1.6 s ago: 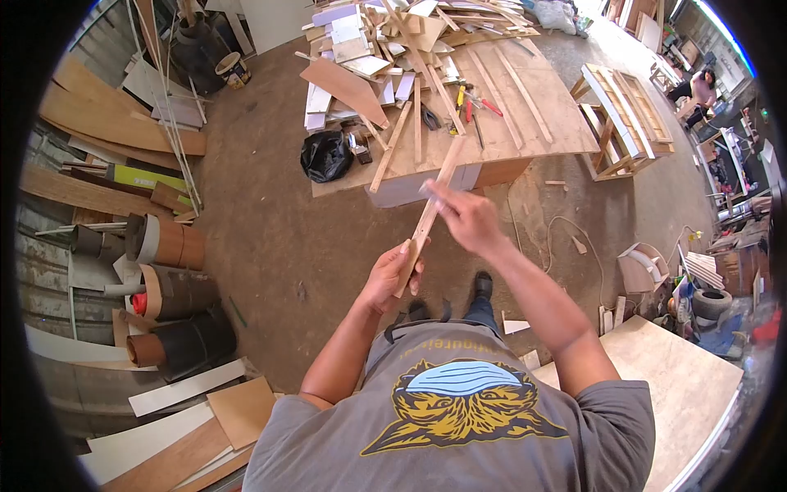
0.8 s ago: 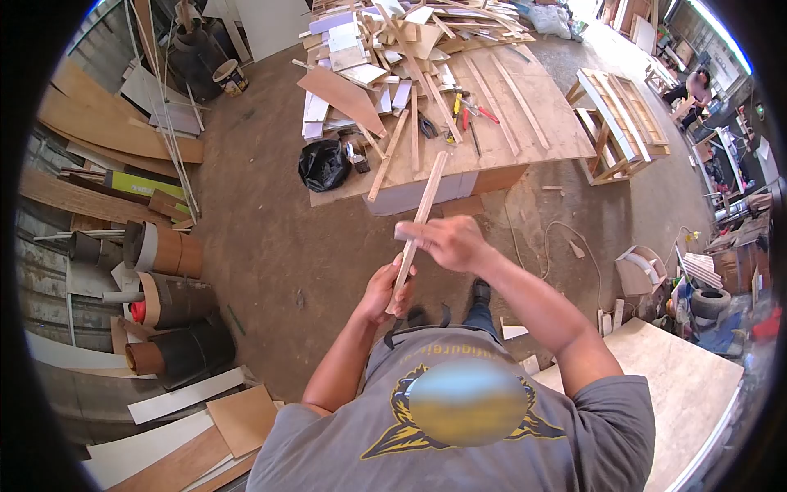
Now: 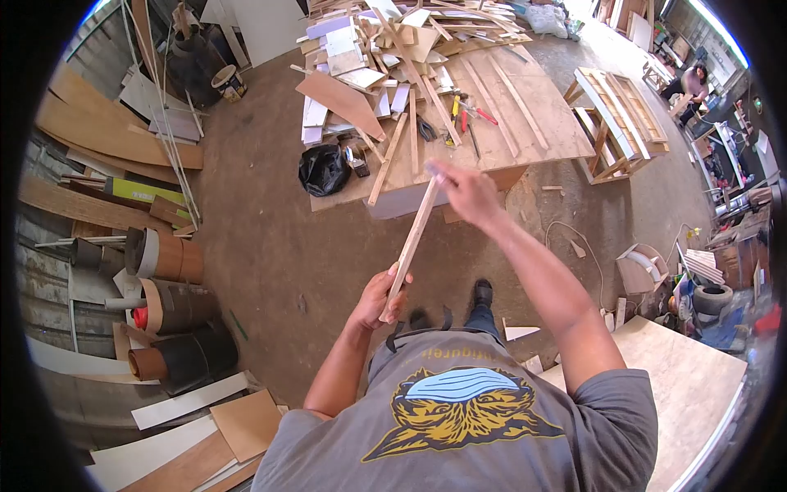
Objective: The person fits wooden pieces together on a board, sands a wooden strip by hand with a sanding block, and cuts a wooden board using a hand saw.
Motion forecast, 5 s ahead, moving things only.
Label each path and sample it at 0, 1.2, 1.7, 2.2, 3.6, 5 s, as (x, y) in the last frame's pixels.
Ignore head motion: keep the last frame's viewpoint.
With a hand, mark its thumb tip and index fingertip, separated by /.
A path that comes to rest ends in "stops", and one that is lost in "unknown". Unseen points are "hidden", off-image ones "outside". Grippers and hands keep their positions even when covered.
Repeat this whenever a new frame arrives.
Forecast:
small sanding block: (437, 171) (435, 191) (401, 240) (418, 201) (430, 191) (417, 219)
left hand: (390, 266)/(409, 279) (399, 269)/(414, 272) (394, 267)/(408, 270) (396, 269)/(411, 271) (395, 276)/(409, 280) (392, 282)/(411, 273)
right hand: (434, 183)/(427, 168) (433, 213)/(424, 197) (415, 235)/(405, 220) (425, 216)/(416, 201) (433, 204)/(425, 189) (426, 228)/(414, 214)

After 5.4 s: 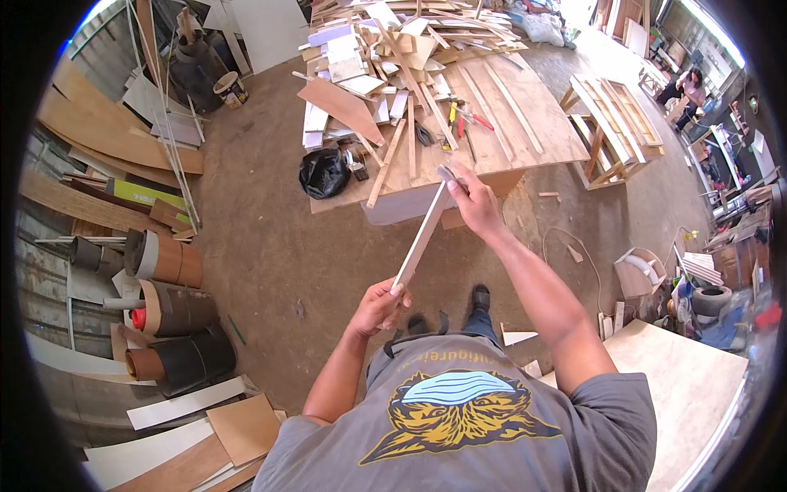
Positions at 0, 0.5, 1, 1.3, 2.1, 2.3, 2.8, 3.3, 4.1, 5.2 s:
thin wooden strip: (419, 242) (394, 272) (408, 275) (428, 264) (476, 224) (484, 228) (481, 240) (482, 232) (465, 207) (475, 225)
small sanding block: (449, 176) (424, 203) (400, 222) (428, 202) (478, 165) (478, 172) (474, 174) (480, 163) (478, 178) (476, 170)
left hand: (397, 287)/(411, 278) (392, 245)/(411, 251) (399, 231)/(418, 248) (410, 218)/(431, 231) (451, 186)/(471, 198) (457, 185)/(476, 197) (452, 195)/(471, 208) (458, 188)/(477, 204) (456, 185)/(470, 196) (464, 187)/(477, 199)
right hand: (453, 181)/(451, 165) (426, 213)/(422, 198) (411, 230)/(403, 212) (438, 210)/(430, 194) (483, 171)/(476, 154) (488, 176)/(478, 159) (483, 185)/(473, 168) (486, 172)/(478, 155) (488, 182)/(475, 169) (483, 175)/(474, 163)

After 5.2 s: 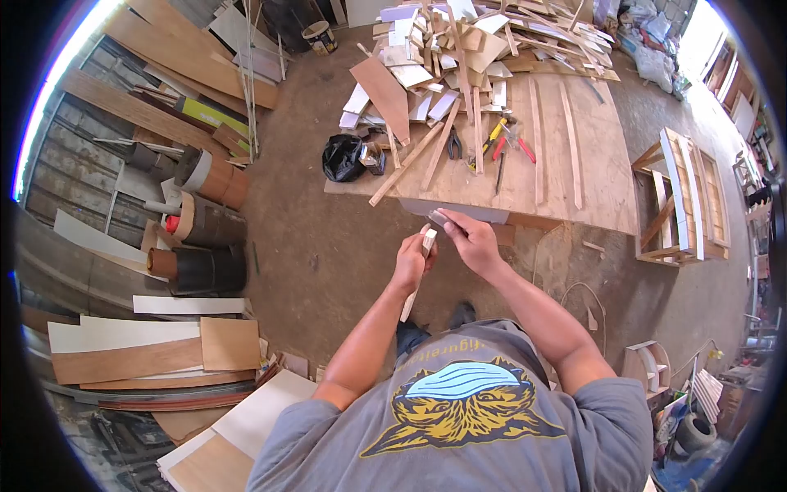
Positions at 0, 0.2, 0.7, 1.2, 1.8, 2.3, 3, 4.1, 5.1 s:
thin wooden strip: (417, 276) (422, 287) (424, 279) (423, 277) (452, 236) (456, 226) (454, 207) (460, 205) (464, 210)
small sanding block: (439, 219) (439, 228) (450, 209) (456, 197) (493, 186) (450, 228) (443, 213) (454, 208) (465, 205)
left hand: (424, 232)/(433, 249) (427, 228)/(442, 244) (434, 227)/(447, 252) (431, 225)/(444, 252) (428, 256)/(437, 276) (438, 252)/(443, 270) (444, 255)/(440, 266) (440, 253)/(437, 257) (433, 254)/(431, 248)
right hand: (444, 227)/(441, 210) (437, 235)/(437, 224) (454, 218)/(449, 201) (457, 206)/(457, 198) (496, 193)/(498, 178) (460, 240)/(450, 223) (452, 222)/(446, 206) (459, 221)/(452, 204) (468, 214)/(463, 198)

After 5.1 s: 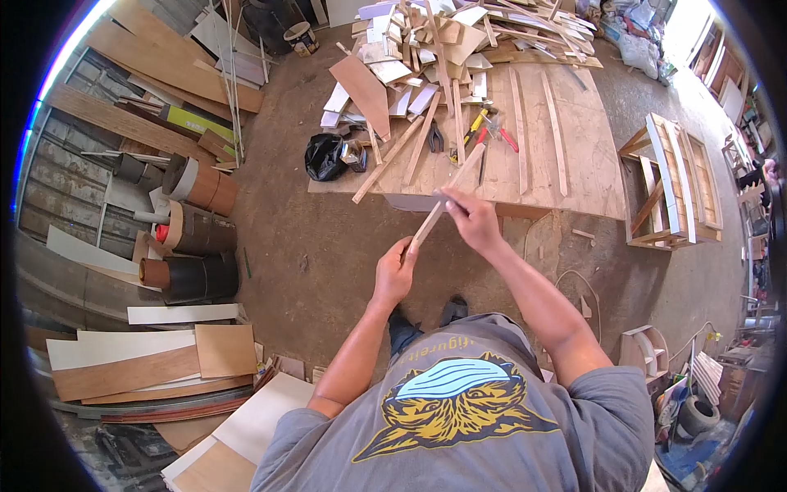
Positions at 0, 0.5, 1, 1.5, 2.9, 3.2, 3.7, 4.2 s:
thin wooden strip: (444, 202) (444, 205) (444, 211) (442, 214) (462, 217) (461, 216) (460, 213) (468, 199)
small sanding block: (444, 197) (440, 204) (475, 163) (471, 173) (472, 196) (465, 201) (498, 173) (496, 171)
left hand: (414, 248)/(413, 242) (414, 248)/(412, 240) (416, 250)/(414, 241) (414, 250)/(413, 242) (423, 247)/(439, 259) (424, 249)/(439, 259) (432, 246)/(432, 237) (421, 232)/(436, 240)
right hand: (447, 206)/(442, 190) (451, 211)/(442, 200) (480, 172)/(475, 158) (476, 181)/(469, 169) (480, 202)/(475, 189) (472, 211)/(467, 197) (497, 180)/(498, 163) (498, 178)/(500, 161)

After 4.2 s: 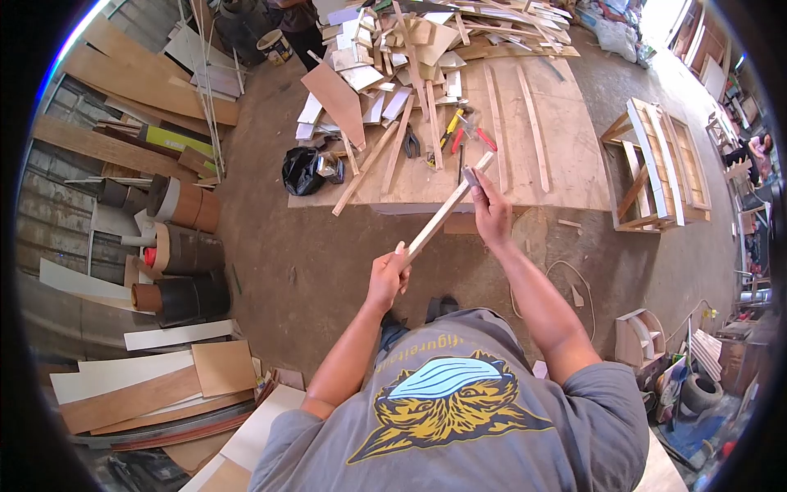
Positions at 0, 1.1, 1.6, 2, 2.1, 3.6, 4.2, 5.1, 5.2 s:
thin wooden strip: (445, 209) (299, 175) (267, 165) (263, 133) (264, 126) (312, 76) (353, 94) (338, 11) (334, 9)
small sanding block: (472, 178) (330, 166) (285, 168) (279, 134) (284, 124) (358, 92) (397, 130) (348, 2) (358, 0)
left hand: (400, 247)/(416, 253) (290, 227)/(286, 212) (258, 207)/(266, 204) (254, 168)/(261, 167) (253, 158)/(260, 157) (285, 85)/(294, 84) (327, 94)/(338, 95) (312, 27)/(318, 24) (313, 23)/(317, 21)
right hand: (475, 186)/(475, 169) (328, 175)/(330, 160) (283, 175)/(286, 164) (277, 136)/(281, 132) (282, 126)/(286, 122) (352, 92)/(361, 93) (395, 127)/(403, 132) (347, 1)/outside (355, 2)/outside

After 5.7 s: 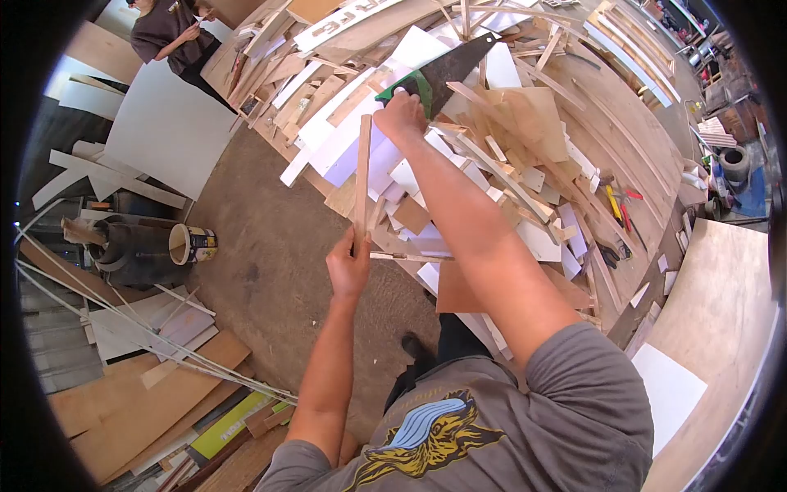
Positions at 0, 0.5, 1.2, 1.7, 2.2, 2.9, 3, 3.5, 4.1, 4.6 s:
thin wooden strip: (362, 182) (384, 268) (625, 372) (686, 365) (705, 310) (728, 230) (727, 209) (687, 133) (657, 129) (657, 121)
hand saw with green handle: (437, 74) (485, 106) (682, 284) (716, 298) (720, 253) (725, 189) (723, 178) (692, 135) (675, 118) (678, 122)
left hand: (368, 237)/(352, 226) (389, 336)/(373, 318) (591, 414)/(594, 397) (692, 361)/(693, 350) (710, 306)/(708, 296) (729, 235)/(728, 222) (728, 218)/(725, 207) (690, 140)/(684, 132) (661, 137)/(655, 130) (657, 116)/(647, 108)
right hand: (384, 112)/(399, 101) (436, 209)/(453, 193) (672, 349)/(678, 338) (715, 335)/(715, 328) (726, 286)/(725, 283) (736, 213)/(735, 209) (735, 200)/(734, 196) (710, 151)/(708, 147) (694, 129)/(693, 127) (698, 132)/(696, 127)

